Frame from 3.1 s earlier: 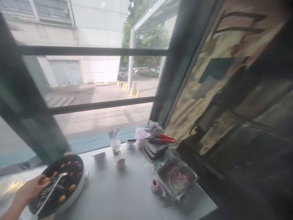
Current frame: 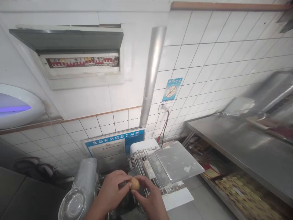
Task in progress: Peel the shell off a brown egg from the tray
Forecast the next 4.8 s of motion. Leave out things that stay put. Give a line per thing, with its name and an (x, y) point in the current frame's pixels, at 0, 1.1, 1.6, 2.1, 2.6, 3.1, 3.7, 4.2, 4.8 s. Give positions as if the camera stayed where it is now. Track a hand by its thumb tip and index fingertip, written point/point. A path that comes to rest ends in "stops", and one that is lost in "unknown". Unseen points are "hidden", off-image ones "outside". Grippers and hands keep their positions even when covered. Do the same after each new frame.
boiled egg: (134, 184) (137, 177) (137, 179) (136, 177) (135, 175) (135, 175) stops
left hand: (129, 183)/(134, 180) (134, 177)/(136, 172) (132, 178)/(135, 176) (131, 175)/(133, 175) (123, 171)/(127, 173) (130, 172)/(133, 167) (131, 178)/(136, 171) (131, 175)/(135, 169) (125, 171)/(128, 171)
right hand: (135, 190)/(134, 178) (137, 183)/(135, 171) (136, 181)/(135, 173) (135, 178)/(135, 171) (136, 178)/(136, 170) (136, 178)/(135, 169) stops

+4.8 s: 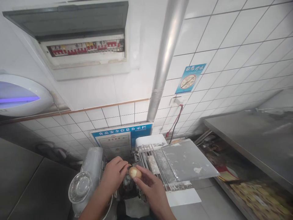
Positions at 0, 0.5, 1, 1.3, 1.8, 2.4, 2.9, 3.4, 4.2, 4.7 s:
boiled egg: (135, 173) (135, 174) (135, 177) (135, 176) (133, 173) (134, 168) (136, 165) (136, 165) (135, 168) (137, 169)
large piece of brown eggshell: hidden hidden hidden hidden hidden (125, 165) (121, 164) (118, 162) (116, 160) (115, 160)
left hand: (126, 165)/(129, 166) (132, 174)/(136, 168) (131, 174)/(136, 171) (130, 172)/(135, 169) (126, 167)/(131, 165) (120, 161)/(123, 163) (116, 161)/(119, 163) (112, 161)/(114, 159) (110, 160)/(112, 157) (109, 161)/(111, 157)
right hand: (135, 177)/(135, 166) (135, 178)/(135, 166) (133, 178)/(133, 170) (133, 176)/(134, 169) (135, 174)/(135, 167) (138, 168)/(136, 163) (136, 166)/(138, 161) (135, 166)/(137, 161) (134, 168)/(135, 165) (135, 168)/(136, 166)

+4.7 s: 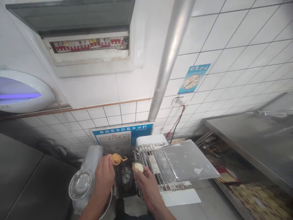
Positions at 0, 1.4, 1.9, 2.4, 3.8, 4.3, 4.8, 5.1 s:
boiled egg: (138, 168) (135, 172) (135, 173) (133, 175) stops
left hand: (111, 160)/(112, 156) (129, 174)/(134, 166) (129, 175)/(134, 165) (128, 175)/(133, 166) (129, 172)/(133, 166) (125, 167)/(129, 166) (123, 165)/(128, 163) (130, 172)/(133, 165)
right hand: (137, 167)/(138, 165) (134, 173)/(133, 169) (134, 172)/(135, 168) (136, 170)/(132, 167) (133, 173)/(131, 168) (135, 170)/(132, 167) (136, 169)/(132, 166) (133, 172)/(131, 167)

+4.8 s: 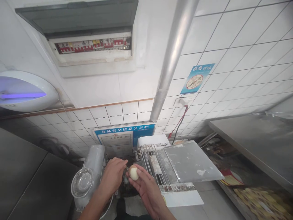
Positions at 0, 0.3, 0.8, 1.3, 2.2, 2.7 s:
left hand: (124, 164)/(129, 162) (131, 171)/(135, 165) (128, 169)/(132, 166) (122, 165)/(126, 162) (130, 177)/(134, 175) (123, 168)/(124, 169)
right hand: (138, 168)/(134, 165) (135, 171)/(133, 166) (133, 172)/(131, 166) (137, 173)/(134, 167) (130, 180)/(134, 169) (138, 180)/(139, 166)

